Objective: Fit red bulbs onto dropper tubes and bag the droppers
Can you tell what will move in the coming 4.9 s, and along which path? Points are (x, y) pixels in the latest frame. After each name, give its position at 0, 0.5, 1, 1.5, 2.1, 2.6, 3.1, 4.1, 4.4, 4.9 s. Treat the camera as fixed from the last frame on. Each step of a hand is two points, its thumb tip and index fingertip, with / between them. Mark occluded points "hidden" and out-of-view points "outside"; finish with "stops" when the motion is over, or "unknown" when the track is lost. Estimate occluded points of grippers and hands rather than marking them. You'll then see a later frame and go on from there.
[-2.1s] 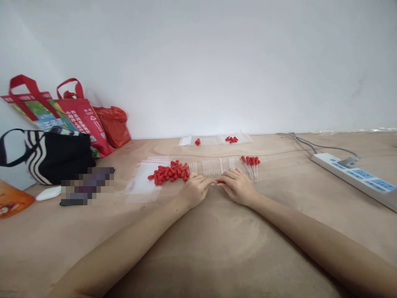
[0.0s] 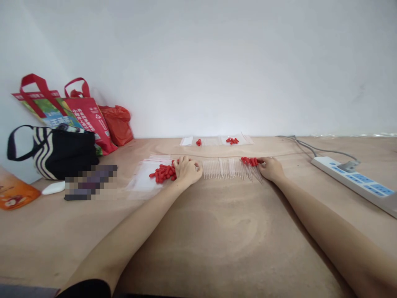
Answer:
red rubber bulb: hidden (262, 161) (253, 156) (224, 177) (222, 179) (223, 181) (221, 184) (259, 151) (260, 159) hidden
clear dropper tube: hidden hidden (199, 171) (208, 176) (211, 179) (212, 181) (212, 183) (260, 166) (262, 172) hidden
left hand: (200, 167)/(198, 169) (203, 166)/(199, 164) (199, 174)/(205, 173) (202, 178)/(206, 179) (204, 181)/(212, 180) (203, 181)/(214, 182) (204, 183)/(213, 185) (199, 173)/(198, 170) (191, 171)/(189, 167) (188, 171)/(186, 168)
right hand: (260, 166)/(256, 161) (264, 163)/(259, 158) (254, 158)/(255, 155) (224, 179)/(219, 178) (221, 182)/(216, 181) (222, 183)/(218, 184) (218, 187)/(215, 186) (253, 154)/(254, 156) (254, 160)/(257, 157) (253, 165)/(255, 165)

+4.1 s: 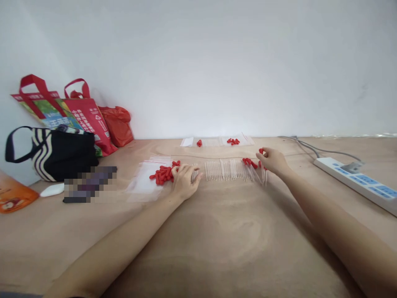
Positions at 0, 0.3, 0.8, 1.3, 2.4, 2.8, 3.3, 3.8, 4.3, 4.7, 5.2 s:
red rubber bulb: (261, 151) (262, 160) hidden hidden hidden hidden hidden hidden hidden hidden hidden
red rubber bulb: hidden (254, 165) (256, 163) (248, 155) (226, 179) (225, 180) (226, 184) (226, 187) (225, 188) (223, 173) (263, 151)
clear dropper tube: hidden hidden hidden (195, 172) (213, 177) (214, 180) (216, 184) (217, 186) (215, 186) (214, 179) (262, 167)
left hand: (201, 175)/(199, 171) (192, 172)/(190, 168) (189, 173)/(187, 170) (195, 172)/(193, 170) (209, 180)/(211, 180) (210, 181)/(214, 181) (207, 184)/(216, 185) (207, 187)/(216, 187) (207, 188)/(215, 189) (213, 182)/(217, 181) (205, 175)/(205, 174)
right hand: (255, 155)/(256, 157) (256, 161)/(259, 158) (255, 166)/(256, 166) (250, 161)/(250, 159) (226, 182)/(220, 179) (225, 183)/(219, 180) (225, 186)/(221, 186) (223, 189)/(220, 190) (219, 190)/(217, 189) (220, 179)/(221, 176) (259, 154)/(260, 152)

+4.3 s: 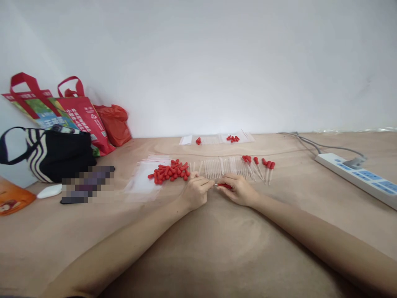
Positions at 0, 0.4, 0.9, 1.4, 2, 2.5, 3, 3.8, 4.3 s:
red rubber bulb: (225, 186) (223, 171) (263, 148) (267, 156) hidden hidden hidden hidden hidden
clear dropper tube: (215, 185) (213, 177) (262, 164) (268, 171) hidden hidden hidden hidden hidden
red rubber bulb: hidden hidden hidden hidden (267, 159) (269, 149) (229, 172) (224, 179) (224, 184)
clear dropper tube: hidden hidden hidden hidden hidden (198, 167) (210, 175) (214, 180) (215, 184)
left hand: (206, 187)/(215, 188) (212, 181)/(217, 180) (204, 173)/(204, 173) (200, 174)/(197, 172) (201, 172)/(197, 169) (201, 162)/(197, 164) (206, 178)/(209, 178) (210, 181)/(214, 182) (206, 184)/(215, 186)
right hand: (219, 189)/(217, 188) (219, 177)/(221, 174) (259, 152)/(260, 149) (262, 155)/(265, 156) (262, 160)/(265, 163) (269, 150)/(268, 153) (230, 174)/(225, 171) (223, 183)/(218, 181) (223, 186)/(219, 186)

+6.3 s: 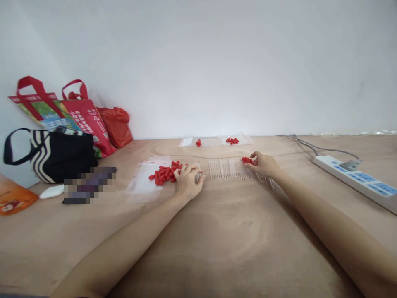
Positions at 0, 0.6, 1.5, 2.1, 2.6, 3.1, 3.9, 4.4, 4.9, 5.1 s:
red rubber bulb: hidden hidden hidden hidden (187, 174) (190, 166) (209, 175) (210, 178) (212, 183) (212, 186)
clear dropper tube: hidden hidden hidden (239, 164) (225, 170) (226, 169) (221, 174) (220, 178) (221, 183) (222, 185)
left hand: (204, 175)/(203, 174) (204, 177)/(203, 176) (201, 176)/(194, 170) (186, 168)/(187, 169) (189, 174)/(190, 179) (186, 170)/(190, 169) (211, 179)/(213, 174) (213, 179)/(216, 178) (216, 186)/(217, 186) (217, 187)/(219, 188)
right hand: (247, 164)/(252, 159) (252, 166)/(252, 165) (250, 167)/(252, 170) (240, 162)/(240, 163) (231, 174)/(226, 173) (232, 173)/(229, 174) (227, 178)/(223, 177) (226, 181)/(221, 180) (226, 184)/(221, 186) (225, 185)/(219, 187)

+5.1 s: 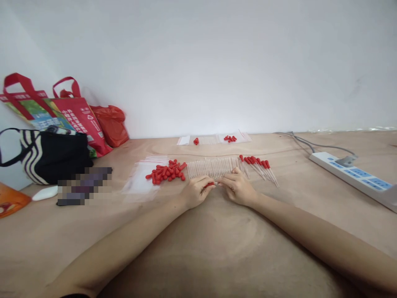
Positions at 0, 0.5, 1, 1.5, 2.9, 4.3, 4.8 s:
red rubber bulb: (210, 185) (221, 153) (249, 158) (245, 160) hidden hidden hidden
clear dropper tube: (219, 184) (231, 161) (256, 169) hidden hidden hidden hidden
red rubber bulb: hidden hidden hidden hidden (205, 173) (207, 183) (206, 179)
clear dropper tube: hidden hidden hidden hidden (218, 173) (217, 183) (216, 181)
left hand: (215, 186)/(216, 187) (201, 176)/(200, 166) (191, 176)/(185, 175) (190, 176)/(184, 176) (202, 175)/(207, 172) (211, 184)/(212, 186) (209, 181)/(210, 181)
right hand: (222, 183)/(217, 185) (233, 165)/(232, 165) (248, 161)/(250, 162) (242, 163)/(247, 170) (226, 176)/(221, 177) (223, 184)/(219, 185) (217, 183)/(217, 185)

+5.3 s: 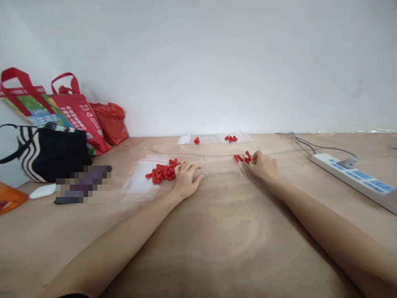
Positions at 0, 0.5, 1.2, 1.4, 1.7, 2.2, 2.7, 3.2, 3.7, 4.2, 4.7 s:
red rubber bulb: hidden hidden hidden hidden hidden (182, 168) (189, 160) (207, 175) (207, 178) (208, 182) (209, 184)
clear dropper tube: hidden hidden hidden hidden hidden (238, 162) (228, 163) (219, 173) (217, 178) (217, 182) (219, 184)
left hand: (201, 176)/(202, 170) (201, 176)/(202, 173) (199, 175)/(199, 171) (185, 166)/(185, 162) (182, 170)/(179, 170) (188, 181)/(183, 175) (188, 164)/(193, 159) (207, 176)/(209, 176) (209, 178)/(210, 180) (212, 182)/(212, 185) (213, 185)/(212, 187)
right hand: (252, 160)/(253, 161) (241, 164)/(246, 171) (244, 164)/(247, 165) (242, 166)/(245, 168) (243, 166)/(246, 172) (240, 164)/(243, 165) (235, 168)/(229, 165) (225, 177)/(222, 178) (224, 180)/(221, 181) (224, 183)/(221, 185) (221, 185)/(218, 188)

